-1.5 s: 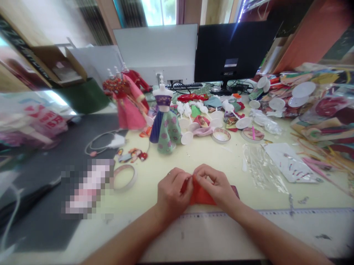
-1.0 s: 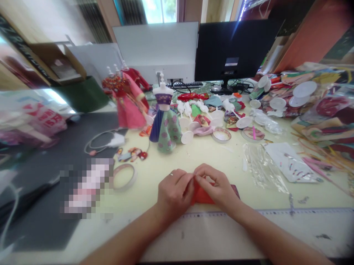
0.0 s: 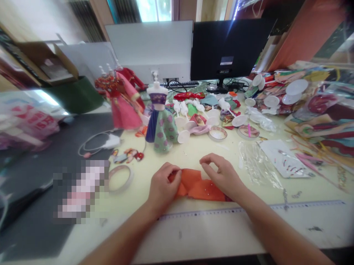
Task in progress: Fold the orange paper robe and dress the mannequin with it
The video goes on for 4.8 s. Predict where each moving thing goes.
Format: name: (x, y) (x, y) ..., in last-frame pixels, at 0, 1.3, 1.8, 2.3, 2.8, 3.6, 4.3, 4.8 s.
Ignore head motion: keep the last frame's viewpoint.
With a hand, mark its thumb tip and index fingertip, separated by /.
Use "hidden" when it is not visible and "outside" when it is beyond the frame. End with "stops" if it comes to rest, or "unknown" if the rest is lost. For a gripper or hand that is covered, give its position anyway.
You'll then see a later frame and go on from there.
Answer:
orange miniature robe: (195, 185) (184, 175) (195, 177) (189, 185) (189, 185) (195, 184) (193, 181) (187, 186)
left hand: (179, 172)/(182, 175) (176, 174)/(172, 164) (173, 176)/(178, 176) (172, 173)/(175, 168) (188, 191)/(189, 190) (191, 183)/(190, 187) (194, 173)/(192, 178) (191, 173)/(191, 177)
right hand: (205, 165)/(202, 164) (203, 177)/(199, 180) (207, 168)/(205, 167) (206, 167)/(201, 166) (200, 181)/(194, 182) (203, 173)/(199, 176) (204, 165)/(200, 167) (195, 173)/(190, 174)

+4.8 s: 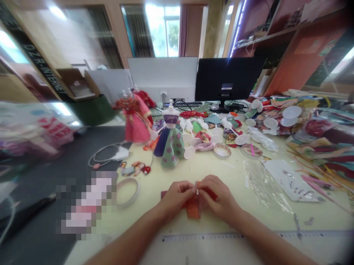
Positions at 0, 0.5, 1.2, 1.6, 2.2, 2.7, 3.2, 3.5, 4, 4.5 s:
orange miniature robe: (195, 203) (197, 205) (198, 205) (198, 209) stops
left hand: (199, 190)/(198, 194) (200, 194)/(199, 196) (201, 194)/(197, 196) (201, 201)/(199, 202) (202, 198)/(198, 200) (202, 197)/(197, 200) (198, 193)/(195, 195) (196, 194)/(198, 195) (197, 194)/(198, 197) (196, 193)/(198, 199)
right hand: (203, 189)/(198, 190) (204, 190)/(201, 191) (204, 190)/(204, 193) (202, 199)/(200, 193) (202, 196)/(201, 189) (203, 197)/(201, 189) (201, 194)/(204, 199) stops

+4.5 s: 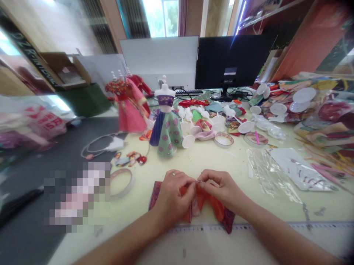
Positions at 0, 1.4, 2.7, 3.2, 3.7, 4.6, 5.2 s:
left hand: (194, 183)/(196, 190) (190, 179)/(193, 185) (197, 180)/(200, 188) (196, 185)/(200, 193) (198, 191)/(203, 192) (228, 243)/(226, 227) (239, 264)/(228, 250)
right hand: (200, 183)/(200, 189) (201, 179)/(201, 183) (215, 168)/(215, 172) (229, 136)/(227, 139) (212, 162)/(215, 174) (214, 199)/(217, 196) (215, 200)/(215, 198)

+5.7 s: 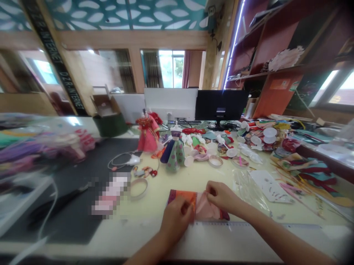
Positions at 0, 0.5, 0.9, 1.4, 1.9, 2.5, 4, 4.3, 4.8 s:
orange miniature robe: (199, 205) (202, 204) (197, 187) (191, 162) (187, 117) (174, 127) (171, 130) (172, 131) (177, 134)
left hand: (190, 206)/(190, 211) (193, 199)/(192, 205) (184, 175)/(184, 177) (177, 154)/(178, 156) (174, 111)/(173, 113) (164, 124)/(165, 125) (172, 137)/(173, 138) (173, 138)/(175, 138) (177, 140)/(179, 141)
right hand: (210, 194)/(210, 196) (204, 193)/(207, 193) (204, 171)/(208, 174) (201, 151)/(203, 154) (201, 109)/(200, 111) (185, 126)/(184, 127) (179, 135)/(177, 136) (180, 135)/(178, 137) (183, 139)/(182, 139)

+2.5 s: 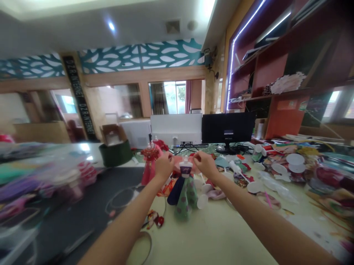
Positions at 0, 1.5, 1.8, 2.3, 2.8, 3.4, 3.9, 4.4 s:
orange miniature robe: (183, 160) (181, 167) (182, 168) (189, 174) (211, 180) (214, 180) (215, 183) (215, 186)
left hand: (172, 158)/(173, 158) (182, 176)/(183, 177) (183, 177)/(186, 178) (190, 183)/(193, 184) (212, 188)/(216, 190) (213, 191)/(216, 190) (213, 196)/(214, 194) (212, 202)/(215, 199)
right hand: (196, 159)/(195, 160) (190, 173)/(188, 175) (191, 173)/(189, 175) (197, 181)/(195, 182) (221, 187)/(217, 187) (222, 191)/(216, 188) (224, 196)/(218, 193) (224, 200)/(218, 197)

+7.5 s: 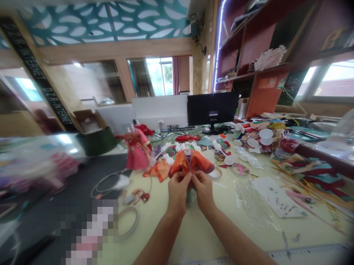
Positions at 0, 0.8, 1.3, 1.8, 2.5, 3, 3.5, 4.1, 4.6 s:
left hand: (192, 172)/(188, 175) (188, 171)/(183, 174) (187, 171)/(182, 172) (187, 170)/(181, 172) (186, 171)/(181, 168) (185, 170)/(180, 169) (186, 174)/(183, 174) stops

